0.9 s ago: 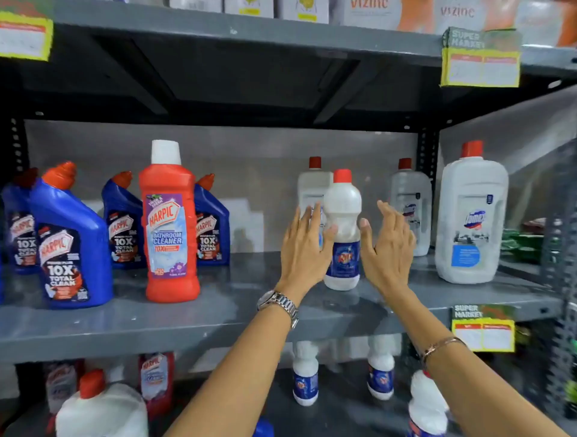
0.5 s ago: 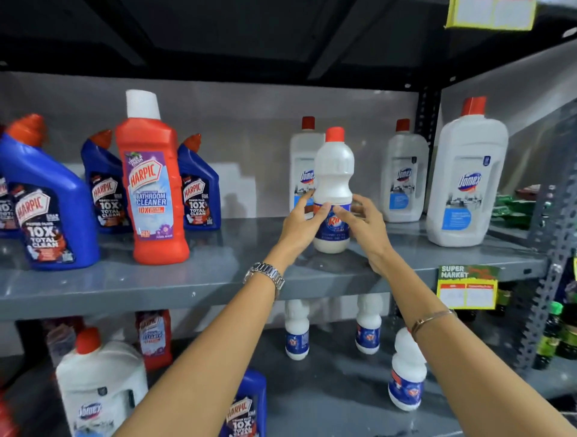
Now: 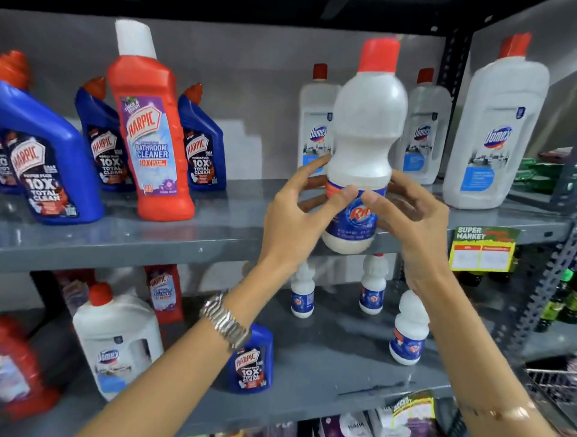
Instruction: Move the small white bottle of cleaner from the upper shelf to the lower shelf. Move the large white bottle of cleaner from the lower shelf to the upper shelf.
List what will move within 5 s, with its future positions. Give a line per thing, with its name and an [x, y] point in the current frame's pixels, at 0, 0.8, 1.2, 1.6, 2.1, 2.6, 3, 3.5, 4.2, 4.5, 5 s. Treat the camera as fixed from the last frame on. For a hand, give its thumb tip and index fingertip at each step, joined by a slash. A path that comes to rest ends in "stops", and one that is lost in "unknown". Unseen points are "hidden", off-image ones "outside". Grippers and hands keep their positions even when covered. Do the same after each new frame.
small white bottle with red cap: [363, 149] [329, 331] [333, 326] stops
large white Domex bottle: [115, 344] [115, 344] [115, 344] [115, 344] [115, 344] [123, 343] [128, 358] [228, 210] [362, 137] [362, 136] [278, 174]
left hand: [355, 189]/[335, 156] [324, 355]/[316, 329] [327, 349]/[320, 325] [314, 352]/[307, 325] [102, 359]/[73, 346] [103, 347]/[93, 328] [102, 363]/[83, 338] [176, 199]/[165, 168] [364, 100]/[346, 98] [365, 100]/[337, 93] [231, 75]/[211, 59]
right hand: [367, 194]/[373, 166] [328, 358]/[338, 332] [332, 347]/[340, 326] [342, 351]/[356, 333] [148, 354]/[170, 315] [122, 341]/[145, 310] [126, 361]/[147, 320] [237, 186]/[264, 136] [391, 107]/[402, 84] [391, 104]/[401, 81] [282, 94]/[290, 72]

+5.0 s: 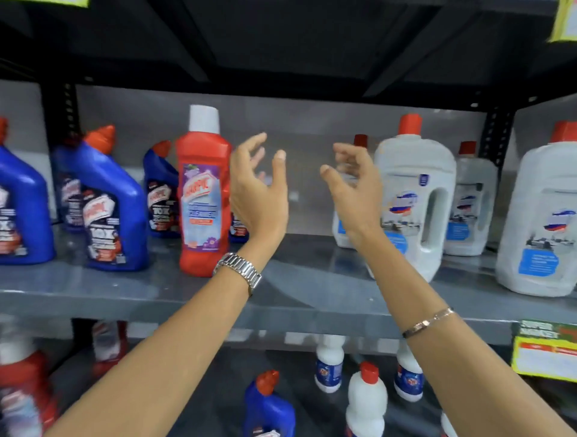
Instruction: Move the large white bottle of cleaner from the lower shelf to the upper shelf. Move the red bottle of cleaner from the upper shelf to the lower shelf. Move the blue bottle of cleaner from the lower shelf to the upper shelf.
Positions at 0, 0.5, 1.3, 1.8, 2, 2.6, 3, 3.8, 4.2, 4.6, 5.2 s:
red Harpic bathroom cleaner bottle: [204, 194] [201, 193] [81, 250] [107, 415] [127, 402] [132, 400] [126, 401] stops
blue Harpic toilet cleaner bottle: [268, 413] [268, 413] [268, 413] [268, 413] [268, 413] [268, 413] [268, 413] [263, 431] [220, 403] [197, 192] [220, 210]
left hand: [280, 151]/[263, 137] [190, 198]/[183, 182] [58, 275]/[51, 235] [89, 436]/[86, 401] [109, 428]/[103, 395] [115, 419]/[111, 390] [132, 425]/[129, 396] outside/[240, 412] [196, 416]/[192, 371] [167, 189]/[153, 162] [198, 204]/[194, 181]
right hand: [325, 168]/[334, 148] [209, 193]/[223, 183] [86, 271]/[110, 240] outside/[122, 415] [133, 422]/[141, 403] [133, 414]/[147, 393] [177, 408]/[183, 378] outside/[285, 418] [227, 419]/[252, 383] [196, 194]/[224, 179] [216, 207]/[243, 196]

